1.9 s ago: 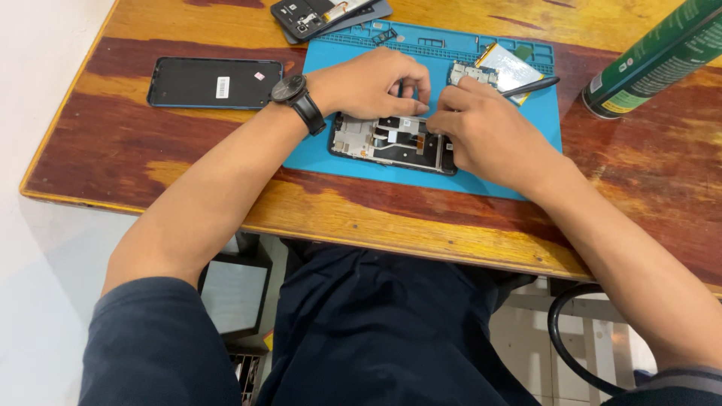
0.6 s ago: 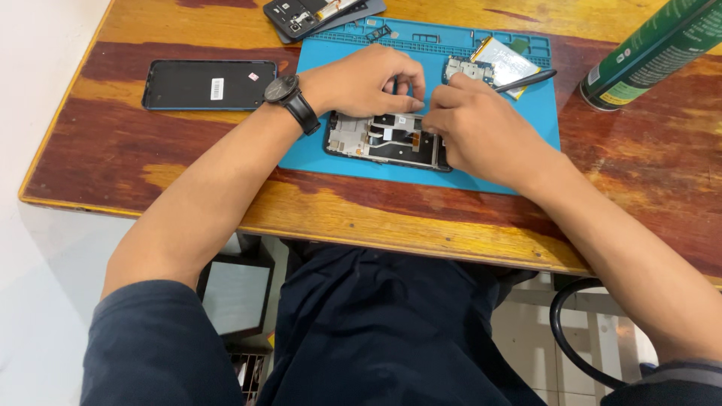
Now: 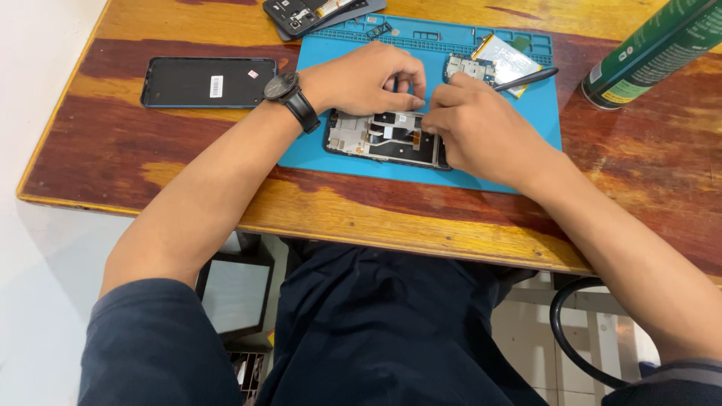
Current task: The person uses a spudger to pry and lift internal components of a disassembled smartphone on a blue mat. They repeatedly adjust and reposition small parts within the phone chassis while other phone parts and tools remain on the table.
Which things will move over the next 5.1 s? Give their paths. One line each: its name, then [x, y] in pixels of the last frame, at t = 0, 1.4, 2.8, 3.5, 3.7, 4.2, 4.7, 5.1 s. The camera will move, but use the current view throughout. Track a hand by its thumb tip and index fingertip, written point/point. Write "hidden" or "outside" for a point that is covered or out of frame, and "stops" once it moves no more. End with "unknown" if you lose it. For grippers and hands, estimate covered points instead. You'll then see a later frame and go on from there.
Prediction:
left hand: [417, 108]/[412, 99] [416, 106]/[413, 98] [416, 108]/[411, 100] [415, 108]/[412, 100] [416, 108]/[413, 99] [415, 109]/[410, 101] [433, 143]/[413, 97] [431, 123]/[420, 98]
right hand: [446, 130]/[428, 127] [454, 134]/[433, 131] [450, 129]/[430, 129] [448, 135]/[429, 133] [444, 133]/[426, 130] [452, 138]/[432, 136] [489, 80]/[486, 72] [510, 72]/[498, 58]

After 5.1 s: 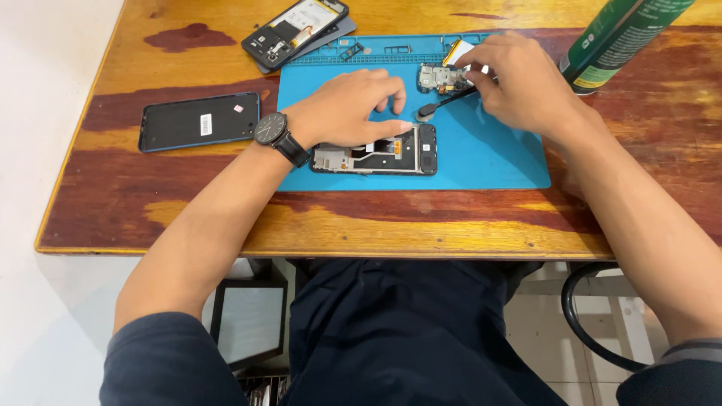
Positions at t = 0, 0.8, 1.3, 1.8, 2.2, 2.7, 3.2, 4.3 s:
black cleaning brush: [458, 97] [458, 97] [458, 97] [473, 132] [468, 134] [468, 134] [468, 134] [482, 131]
left hand: [406, 132]/[393, 110] [391, 83]/[389, 78] [351, 66]/[348, 57] [333, 41]/[328, 36] [337, 41]/[335, 40] [347, 57]/[341, 56] [358, 64]/[349, 66] [398, 156]/[385, 130]
right hand: [473, 76]/[460, 64] [487, 79]/[500, 84] [482, 85]/[493, 83] [492, 120]/[487, 104] [483, 110]/[475, 106] [477, 110]/[481, 101] [463, 93]/[456, 73] [426, 135]/[404, 124]

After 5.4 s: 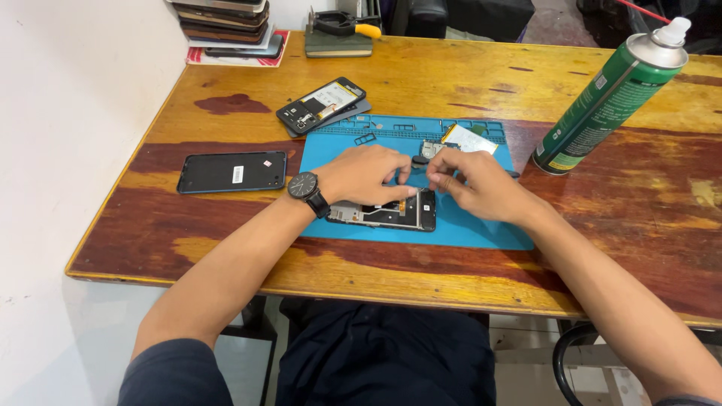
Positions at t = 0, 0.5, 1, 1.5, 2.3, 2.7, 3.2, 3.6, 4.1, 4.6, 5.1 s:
left hand: [411, 196]/[396, 182] [411, 213]/[398, 181] [409, 195]/[398, 183] stops
right hand: [436, 179]/[432, 175] [427, 194]/[421, 186] [425, 195]/[420, 190] [426, 193]/[418, 187] [422, 194]/[410, 190] [423, 197]/[410, 190] [428, 192]/[415, 187] [429, 191]/[415, 185] [422, 196]/[408, 191] stops

